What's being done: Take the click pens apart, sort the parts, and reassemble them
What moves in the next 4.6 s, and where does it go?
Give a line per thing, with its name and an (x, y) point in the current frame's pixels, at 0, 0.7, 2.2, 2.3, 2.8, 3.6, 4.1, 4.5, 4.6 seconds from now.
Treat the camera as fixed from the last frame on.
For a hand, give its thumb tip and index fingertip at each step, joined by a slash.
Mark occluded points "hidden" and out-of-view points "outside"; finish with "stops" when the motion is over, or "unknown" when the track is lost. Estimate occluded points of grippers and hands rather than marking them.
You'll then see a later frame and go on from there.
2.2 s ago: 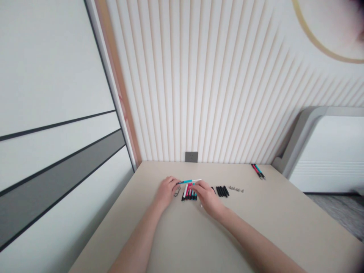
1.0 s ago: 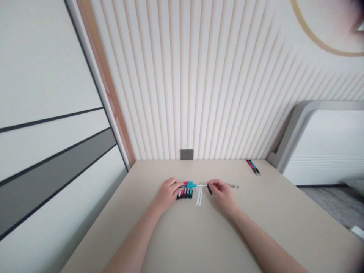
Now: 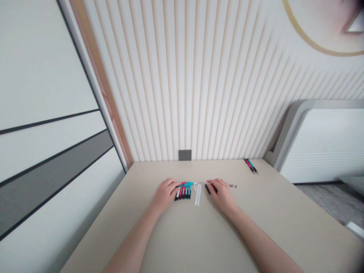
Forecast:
black pen grip: (212, 187) (210, 179) (206, 184) (206, 184) (210, 181) (201, 187) (201, 192) (199, 186) (200, 188)
right hand: (208, 185)/(206, 184) (212, 182)/(209, 176) (208, 184)/(209, 182) (208, 185)/(209, 182) (212, 181)/(215, 179) (205, 189)/(206, 188) (205, 190)/(209, 201) (204, 191)/(201, 187) (204, 190)/(202, 191)

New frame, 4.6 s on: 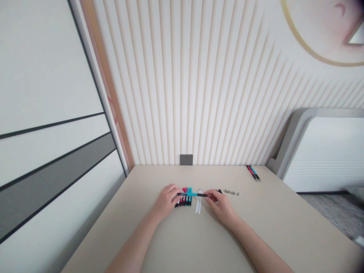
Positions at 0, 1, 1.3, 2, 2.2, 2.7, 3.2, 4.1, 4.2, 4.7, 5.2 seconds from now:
right hand: (206, 198)/(204, 199) (206, 198)/(204, 194) (206, 195)/(206, 202) (207, 196)/(207, 202) (206, 197)/(204, 195) (206, 196)/(207, 205) (225, 189)/(223, 186) (211, 192)/(209, 191) (210, 193)/(208, 192) (208, 194)/(207, 195) (208, 194)/(206, 194)

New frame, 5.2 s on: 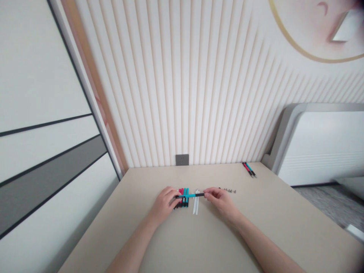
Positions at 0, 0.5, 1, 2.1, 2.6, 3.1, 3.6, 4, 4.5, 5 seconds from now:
black pen grip: (200, 195) (200, 195) (200, 196) (200, 199) (198, 193) (200, 197) (199, 197) (199, 198) (198, 199) (200, 203)
silver cone pen tip: (205, 195) (206, 195) (205, 195) (206, 199) (205, 193) (206, 197) (205, 197) (205, 199) (204, 201) (197, 211)
left hand: (181, 199)/(181, 198) (181, 200)/(182, 199) (182, 199)/(182, 199) (181, 201)/(181, 200) (179, 198)/(181, 197) (180, 199)/(182, 198) (180, 199)/(181, 198) (179, 199)/(180, 199) (175, 197)/(179, 197) (179, 194)/(179, 190)
right hand: (205, 194)/(203, 194) (205, 193)/(203, 195) (204, 194)/(202, 195) (205, 194)/(208, 208) (204, 196)/(202, 193) (206, 194)/(206, 204) (205, 197)/(204, 201) (205, 198)/(205, 207) (204, 203)/(199, 205) (200, 205)/(196, 203)

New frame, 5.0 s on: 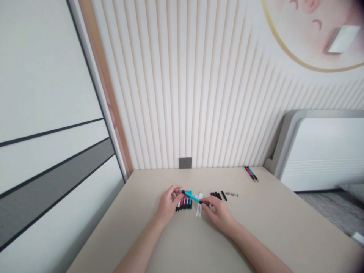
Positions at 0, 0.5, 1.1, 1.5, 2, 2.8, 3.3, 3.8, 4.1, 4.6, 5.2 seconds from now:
teal click pen barrel: (191, 196) (192, 195) (193, 200) (186, 192) (195, 185) (199, 187) (198, 185) (199, 186) (198, 186) (233, 169) (258, 171)
black pen grip: (203, 203) (193, 214) (193, 220) (193, 208) (208, 187) (212, 187) (212, 187) (213, 188) (212, 189) (244, 174) (266, 177)
silver cone pen tip: (201, 211) (194, 222) (192, 228) (195, 214) hidden hidden (219, 187) (219, 189) (218, 191) hidden hidden
left hand: (183, 194)/(183, 190) (195, 199)/(196, 191) (196, 203)/(191, 184) (188, 194)/(181, 179) (183, 192)/(184, 184) (190, 198)/(189, 186) (188, 196)/(186, 183) (189, 198)/(188, 185) (188, 198)/(187, 184) (180, 194)/(184, 188) (180, 192)/(184, 190)
right hand: (203, 205)/(199, 204) (197, 206)/(194, 208) (200, 206)/(198, 191) (196, 214)/(193, 199) (213, 190)/(210, 186) (215, 188)/(211, 186) (215, 189)/(214, 187) (216, 190)/(215, 189) (216, 191)/(214, 190) (244, 175)/(243, 174) (268, 179)/(268, 179)

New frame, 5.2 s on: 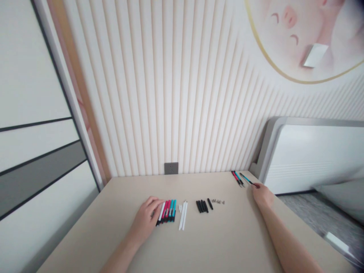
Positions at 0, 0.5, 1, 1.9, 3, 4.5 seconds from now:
left hand: (161, 206)/(167, 202) (162, 203)/(166, 202) (163, 204)/(166, 204) (156, 207)/(161, 204) (158, 210)/(161, 206) (161, 213)/(166, 209)
right hand: (253, 186)/(254, 185) (252, 188)/(251, 185) (252, 188)/(251, 185) (251, 187)/(248, 183) (192, 208)/(187, 206) (185, 214)/(180, 211)

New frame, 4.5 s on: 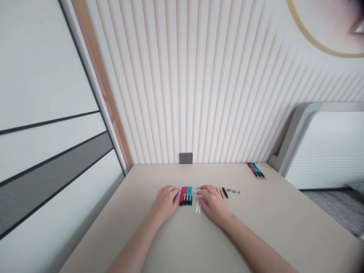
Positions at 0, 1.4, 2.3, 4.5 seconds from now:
white click pen barrel: (178, 195) (185, 189) (191, 191) (170, 176)
left hand: (178, 195)/(182, 193) (182, 194)/(190, 190) (183, 194)/(184, 191) (161, 182)/(163, 180)

